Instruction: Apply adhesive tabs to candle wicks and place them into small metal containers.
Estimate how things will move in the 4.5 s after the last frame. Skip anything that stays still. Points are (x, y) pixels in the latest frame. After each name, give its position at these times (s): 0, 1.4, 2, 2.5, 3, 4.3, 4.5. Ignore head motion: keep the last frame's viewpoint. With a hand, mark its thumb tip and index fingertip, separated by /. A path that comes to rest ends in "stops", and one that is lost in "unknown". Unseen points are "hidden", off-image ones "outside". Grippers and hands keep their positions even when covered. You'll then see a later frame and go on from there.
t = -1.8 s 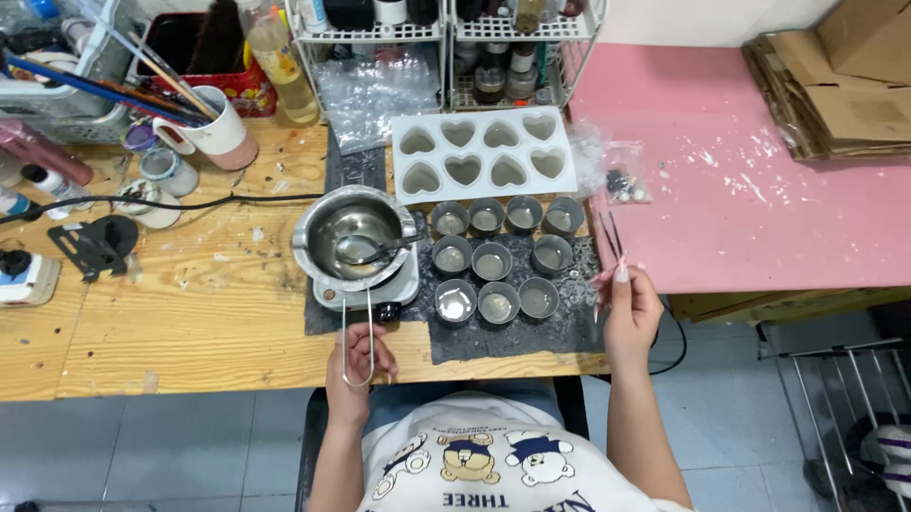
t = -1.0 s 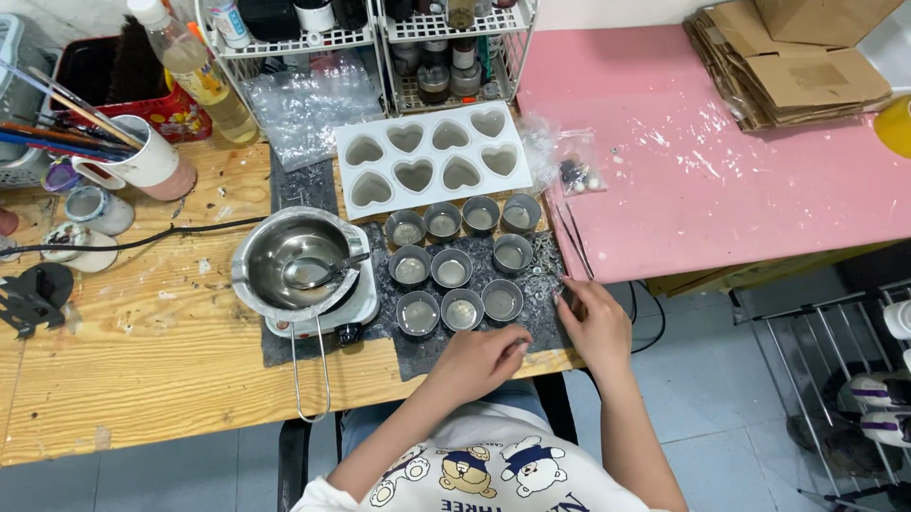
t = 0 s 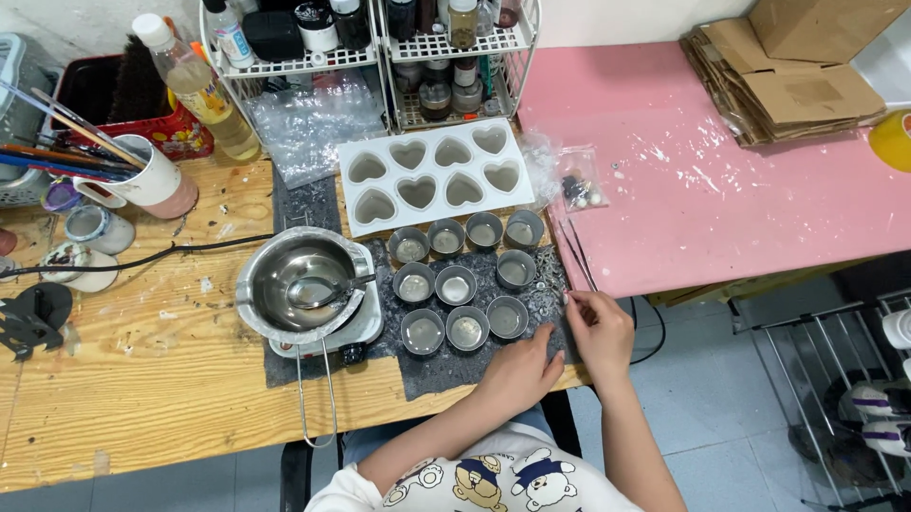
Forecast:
short candle wick with metal tab: hidden (540, 324) (533, 308) (515, 298) (514, 303) (520, 303) (523, 304)
left hand: (560, 356)/(546, 327) (537, 332)/(529, 333) (529, 323)/(519, 310) (509, 309)/(504, 299) (506, 314)/(507, 298) (514, 319)/(515, 302) (516, 317)/(517, 301)
right hand: (570, 299)/(573, 293) (548, 326)/(556, 324) (545, 315)/(540, 330) (521, 304)/(518, 306) (519, 305)/(522, 301) (535, 311)/(538, 301) (538, 313)/(540, 301)

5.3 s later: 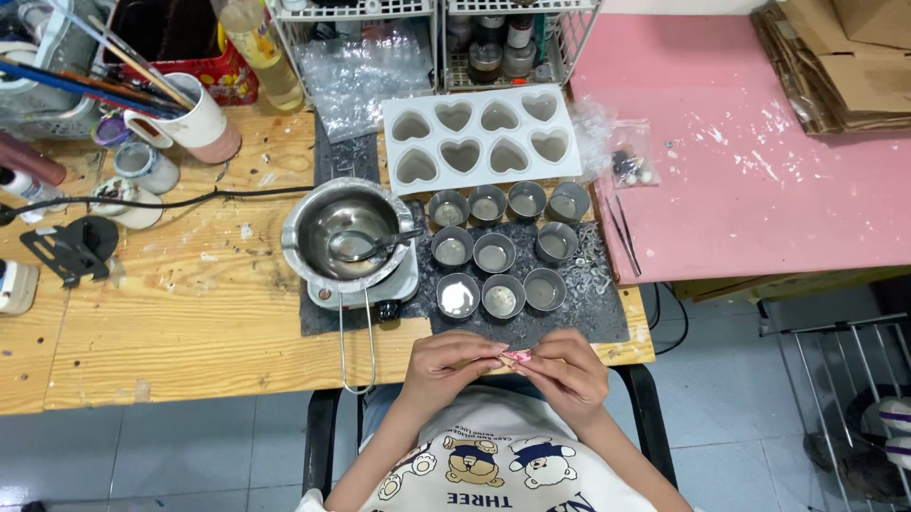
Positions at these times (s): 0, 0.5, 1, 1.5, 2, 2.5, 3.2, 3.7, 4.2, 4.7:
short candle wick with metal tab: (508, 356) (512, 370) (531, 359) (609, 291) (585, 243) (582, 241) (584, 246) (584, 248) (582, 252) (578, 245)
left hand: (496, 366)/(499, 350) (498, 377)/(504, 360) (518, 367)/(524, 349) (526, 324)/(528, 298) (537, 275)/(534, 241) (544, 277)/(534, 244) (552, 272)/(540, 239) (557, 282)/(539, 254) (552, 278)/(538, 252) (549, 276)/(537, 247)
right hand: (515, 370)/(524, 356) (517, 383)/(528, 372) (534, 370)/(548, 360) (622, 299)/(621, 298) (598, 251)/(601, 247) (595, 246)/(602, 245) (599, 242)/(605, 241) (596, 244)/(601, 245) (595, 248)/(598, 249) (590, 240)/(594, 242)

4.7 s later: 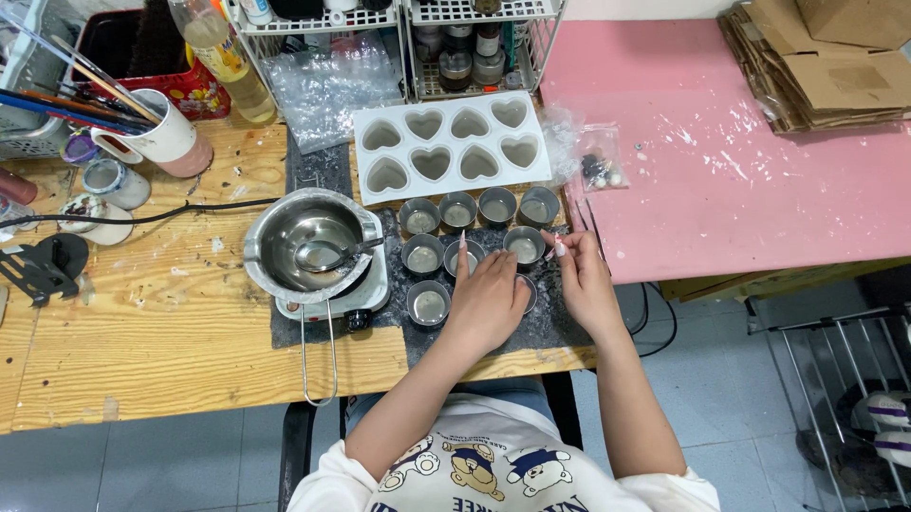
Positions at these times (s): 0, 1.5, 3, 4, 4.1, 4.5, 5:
short candle wick with metal tab: (549, 252) (538, 306) (523, 323) hidden hidden hidden hidden
left hand: (521, 283)/(509, 254) (528, 323)/(528, 303) (504, 342)/(504, 319) (576, 338)/(558, 290) stops
right hand: (561, 246)/(566, 248) (554, 313)/(558, 304) (533, 330)/(537, 324) (578, 300)/(586, 279) (583, 299)/(593, 283) (577, 290)/(588, 268) (582, 282)/(586, 272)

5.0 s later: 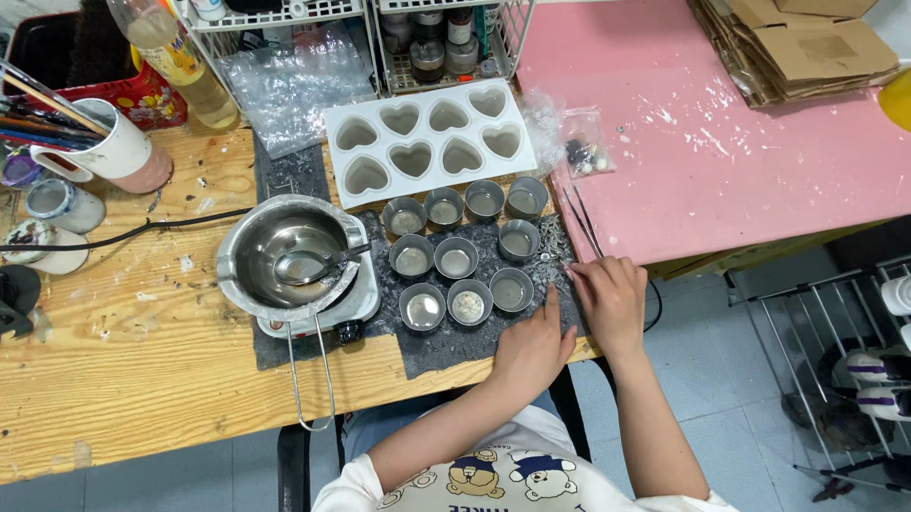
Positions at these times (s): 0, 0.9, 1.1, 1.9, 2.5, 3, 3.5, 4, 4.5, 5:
short candle wick with metal tab: hidden (535, 307) (534, 306) (537, 297) (541, 304) (536, 307) (529, 296) (525, 271) (522, 246) (512, 249)
left hand: (573, 331)/(547, 283) (525, 306)/(525, 308) (522, 301)/(522, 303) (528, 300)/(521, 296) (534, 321)/(536, 296) (525, 322)/(526, 301) (516, 312)/(519, 292) (516, 285)/(517, 266) (517, 262)/(514, 245) (505, 266)/(503, 249)
right hand: (572, 276)/(575, 266) (540, 313)/(541, 308) (544, 303)/(548, 299) (543, 296)/(547, 297) (555, 298)/(551, 302) (548, 306)/(551, 305) (545, 306)/(542, 291) (552, 278)/(544, 260) (540, 250)/(539, 235) (525, 258)/(525, 242)

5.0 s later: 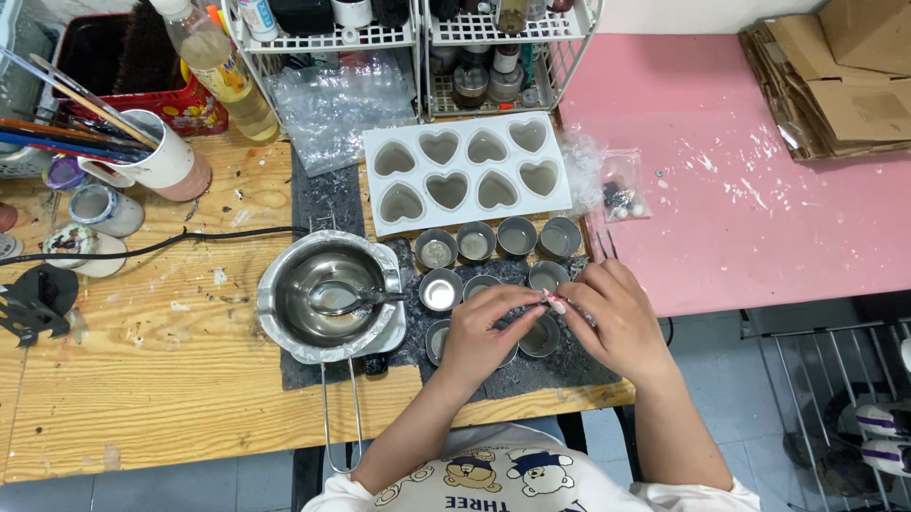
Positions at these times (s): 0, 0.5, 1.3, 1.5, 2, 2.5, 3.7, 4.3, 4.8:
short candle wick with metal tab: (547, 299) (547, 298) (546, 307) (548, 308) (544, 258) hidden hidden hidden hidden
left hand: (538, 314)/(537, 297) (540, 314)/(536, 291) (535, 319)/(538, 298) (536, 319)/(538, 299) (511, 297)/(501, 266) (514, 293)/(502, 253) stops
right hand: (559, 309)/(561, 294) (565, 311)/(563, 297) (566, 314)/(567, 297) (562, 314)/(561, 300) (560, 269)/(554, 253) (528, 242)/(520, 233) (523, 243)/(515, 237) (524, 242)/(524, 238) (524, 246)/(521, 241)

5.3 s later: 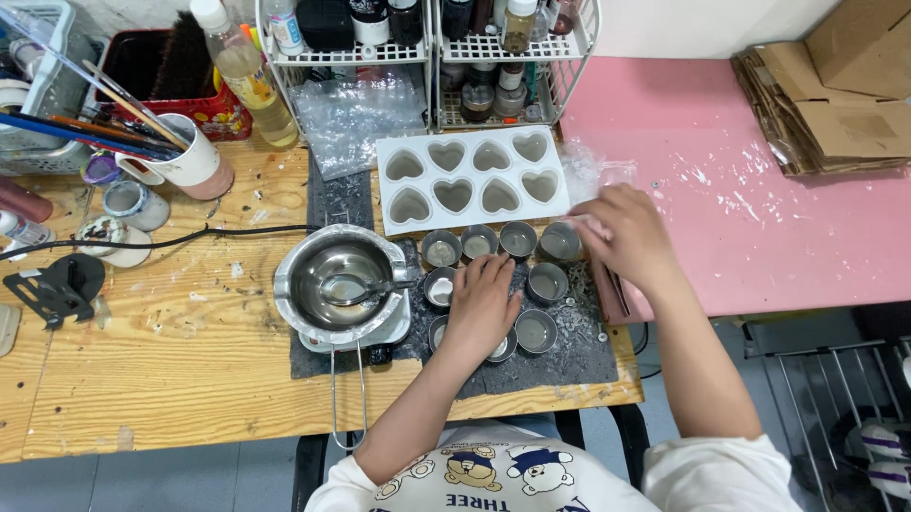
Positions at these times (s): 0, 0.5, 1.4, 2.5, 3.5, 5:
black metal tweezers: (618, 292) (617, 272) (572, 223) (554, 224) (605, 229) (628, 317)
left hand: (518, 295)/(509, 262) (539, 309)/(541, 295) (511, 255)/(506, 226) (502, 274)/(501, 232) (516, 273)/(524, 246) (593, 372)/(578, 317)
right hand: (567, 233)/(569, 223) (615, 288)/(632, 288) (569, 229)/(568, 218) (549, 226)/(551, 218) (612, 235)/(620, 226) (623, 316)/(630, 311)

